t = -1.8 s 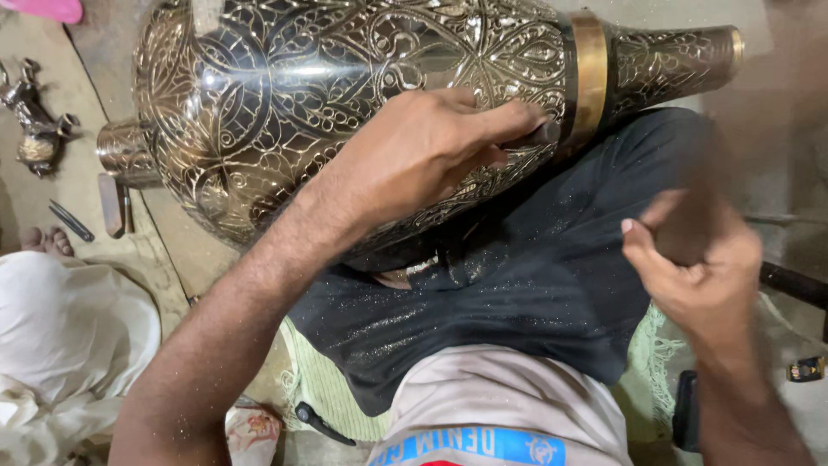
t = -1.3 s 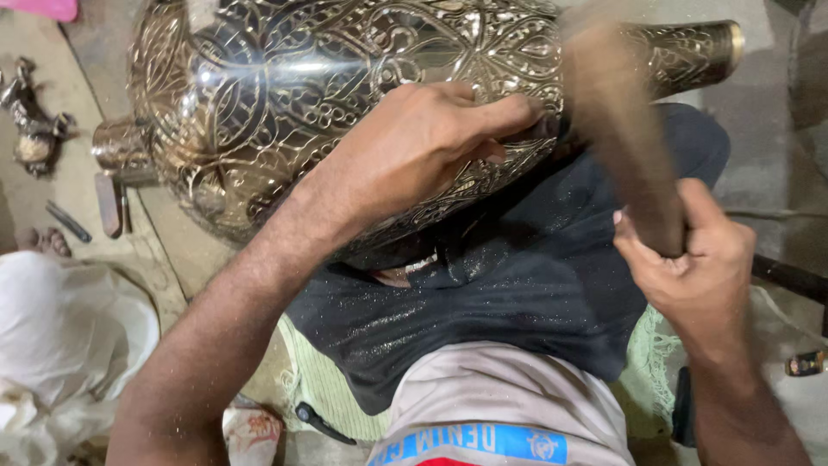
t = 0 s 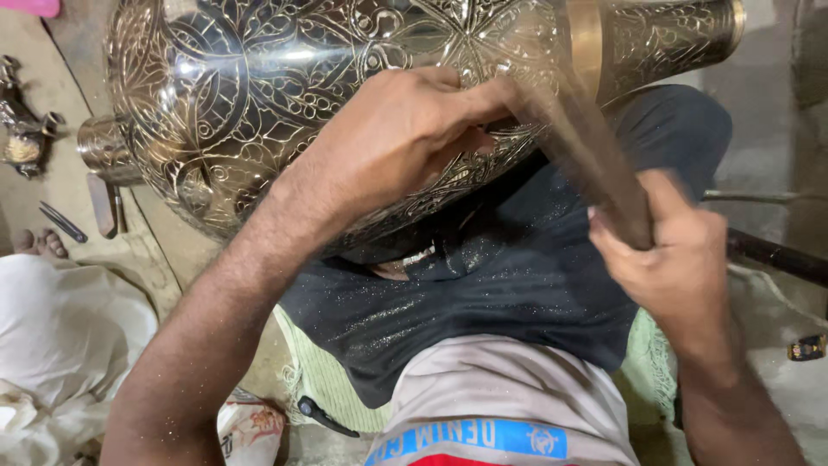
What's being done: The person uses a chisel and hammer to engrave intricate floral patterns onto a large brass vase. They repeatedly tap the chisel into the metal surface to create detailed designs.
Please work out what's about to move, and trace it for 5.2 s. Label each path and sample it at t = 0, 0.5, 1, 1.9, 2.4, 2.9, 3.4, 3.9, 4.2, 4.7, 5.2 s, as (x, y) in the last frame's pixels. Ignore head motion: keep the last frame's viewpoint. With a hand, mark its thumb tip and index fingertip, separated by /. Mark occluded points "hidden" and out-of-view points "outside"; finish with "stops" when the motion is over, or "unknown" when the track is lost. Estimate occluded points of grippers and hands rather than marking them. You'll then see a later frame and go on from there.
metal chisel: hidden hidden (511, 111) (506, 114) (504, 116) (498, 116) (503, 112) (500, 118) (505, 108) (485, 119) (501, 107)
wooden mallet stick: (585, 145) (582, 132) (602, 121) (571, 128) (581, 124) (589, 125) (644, 144) (720, 144) (708, 126) (562, 127) (676, 160)
left hand: (491, 137)/(519, 102) (494, 140)/(516, 104) (492, 131)/(510, 101) (491, 138)/(514, 97) (486, 126)/(512, 99) (480, 138)/(504, 103) (482, 134)/(503, 99) (478, 142)/(499, 102) (471, 123)/(499, 96) (477, 139)/(495, 100) (476, 125)/(493, 95)
right hand: (592, 214)/(616, 208) (592, 211)/(611, 205) (595, 193)/(618, 200) (581, 207)/(602, 202) (589, 206)/(610, 201) (588, 210)/(608, 209) (593, 198)/(617, 192) (587, 202)/(612, 198) (578, 209)/(596, 208) (576, 207)/(596, 200) (585, 205)/(604, 192)

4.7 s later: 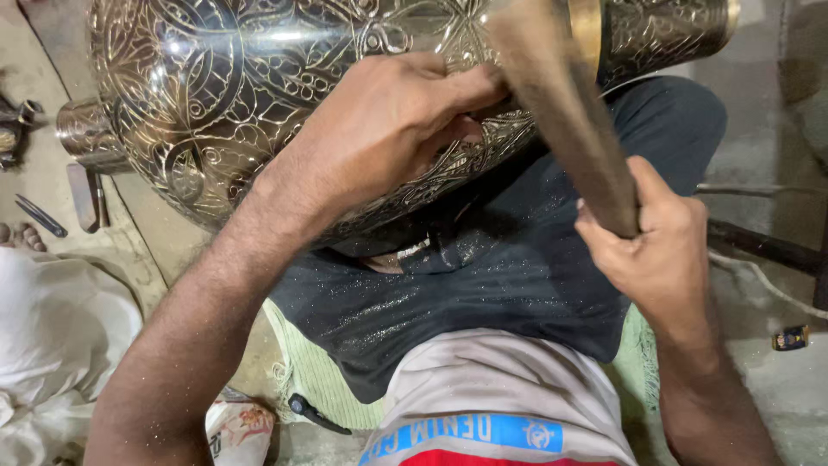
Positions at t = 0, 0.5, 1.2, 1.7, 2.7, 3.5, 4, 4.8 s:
metal chisel: (494, 106) (511, 94) (503, 99) (510, 91) (501, 95) (490, 99) (487, 100) (483, 103)
wooden mallet stick: (569, 116) (684, 151) (645, 142) (734, 130) (656, 137) (564, 109) (558, 108) (702, 128)
left hand: (486, 127)/(506, 86) (485, 112)/(503, 81) (484, 126)/(501, 86) (478, 112)/(491, 86) (476, 114)/(490, 87) (466, 103)/(496, 82) (469, 117)/(476, 93) (459, 118)/(478, 85)
right hand: (582, 199)/(602, 191) (591, 197)/(611, 183) (588, 201)/(608, 188) (600, 192)/(620, 196) (588, 191)/(609, 182) (584, 189)/(604, 182) (576, 188)/(599, 181) (580, 181)/(606, 180)

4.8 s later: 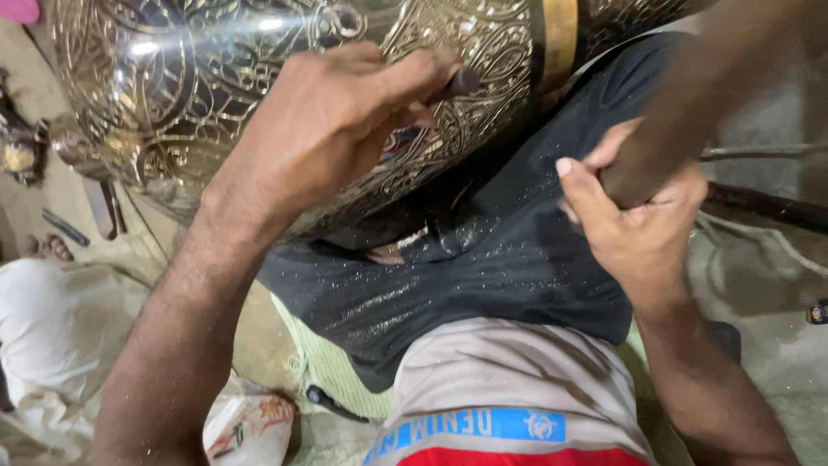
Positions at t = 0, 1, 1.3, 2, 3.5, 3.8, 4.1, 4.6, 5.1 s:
metal chisel: (450, 88) (449, 85) (448, 98) (226, 27) (388, 58) (384, 59) (379, 63) (381, 49) (373, 57)
wooden mallet stick: (692, 97) (689, 94) (562, 101) (584, 84) (534, 64) (626, 29) outside (636, 20) (498, 56)
left hand: (427, 106)/(442, 68) (424, 106)/(436, 80) (424, 117)/(442, 80) (258, 63)/(244, 28) (379, 99)/(384, 37) (374, 97)/(373, 40) (378, 97)/(373, 50) (372, 94)/(376, 44) (368, 100)/(363, 48)
right hand: (564, 164)/(591, 161) (559, 168)/(580, 172) (555, 172)/(576, 173) (562, 177)/(584, 168) (600, 136)/(614, 99) (590, 92)/(611, 78) (596, 100)/(613, 56) (589, 98)/(606, 83) (583, 100)/(601, 84)

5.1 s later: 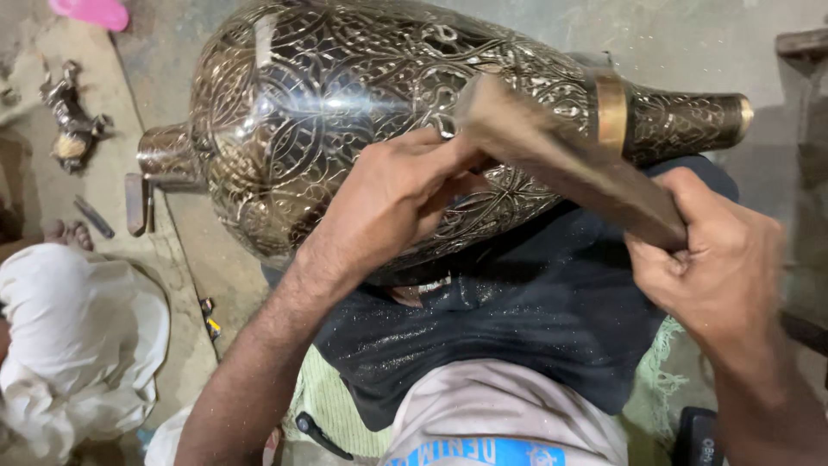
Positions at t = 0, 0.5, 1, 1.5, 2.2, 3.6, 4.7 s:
metal chisel: (494, 153) (487, 158) (493, 152) (489, 146) (477, 146) (460, 153) (432, 164)
wooden mallet stick: (576, 162) (705, 157) (755, 157) (736, 135) (562, 135) (543, 122) (508, 128)
left hand: (483, 182)/(490, 146) (477, 186)/(489, 146) (476, 179)/(492, 129) (472, 175)/(486, 132) (473, 174)/(480, 138) (446, 169)/(464, 124) (443, 168)/(437, 122)
right hand: (641, 209)/(657, 200) (633, 198)/(655, 194) (644, 194)/(661, 192) (630, 185)/(648, 193) (625, 185)/(639, 175) (654, 176)/(669, 169) (617, 192)/(627, 161)

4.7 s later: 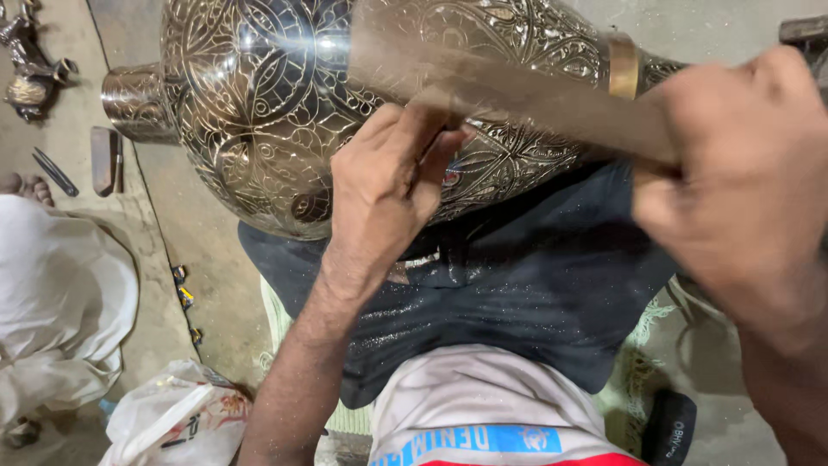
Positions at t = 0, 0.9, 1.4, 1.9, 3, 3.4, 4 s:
metal chisel: (442, 126) (442, 104) (425, 123) (410, 141) (401, 128) (398, 123) (384, 165)
wooden mallet stick: (524, 93) (675, 69) (480, 101) (461, 80) (444, 88) (627, 51) (448, 103)
left hand: (453, 133)/(453, 77) (429, 140)/(439, 83) (436, 129)/(436, 103) (431, 131)/(419, 95) (408, 131)/(409, 100) (419, 128)/(405, 112) (405, 130)/(396, 102)
right hand: (635, 166)/(652, 130) (628, 133)/(636, 87) (618, 136)/(617, 83) (608, 124)/(612, 79) (614, 125)/(591, 69) (615, 132)/(617, 79) (619, 117)/(612, 57)

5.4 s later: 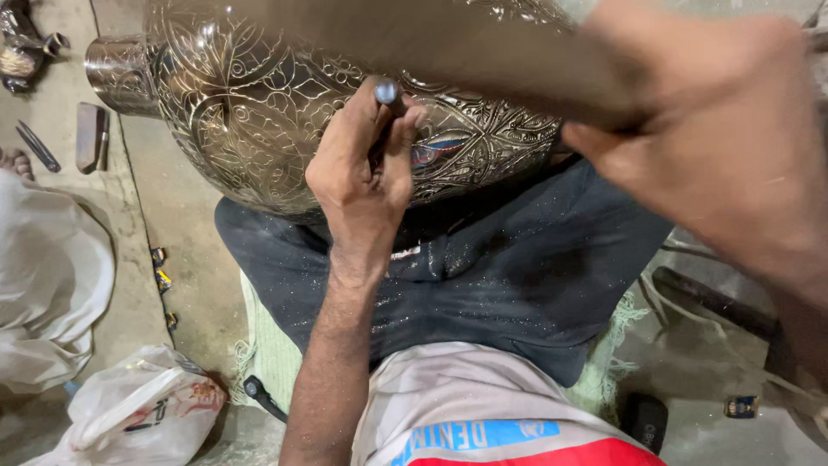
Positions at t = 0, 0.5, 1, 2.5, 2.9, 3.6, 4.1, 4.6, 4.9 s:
metal chisel: (383, 114) (383, 108) (380, 151) (531, 144) (527, 145) (519, 140) (507, 113) (500, 99) (499, 102)
wooden mallet stick: (459, 49) (445, 47) (421, 87) (692, 226) (693, 221) (684, 225) (579, 134) (656, 110) (673, 147)
left hand: (402, 114)/(393, 104) (396, 111)/(390, 88) (403, 120)/(386, 95) (499, 145)/(552, 129) (492, 151)/(544, 126) (483, 147)/(536, 122) (486, 131)/(527, 94) (482, 124)/(513, 75) (468, 124)/(508, 79)
right hand: (576, 123)/(583, 91) (571, 127)/(585, 91) (570, 119)/(594, 72) (550, 252)/(567, 252) (547, 241)/(565, 244) (546, 230)/(569, 228) (568, 213)/(589, 198) (585, 190)/(610, 182) (562, 183)/(590, 175)

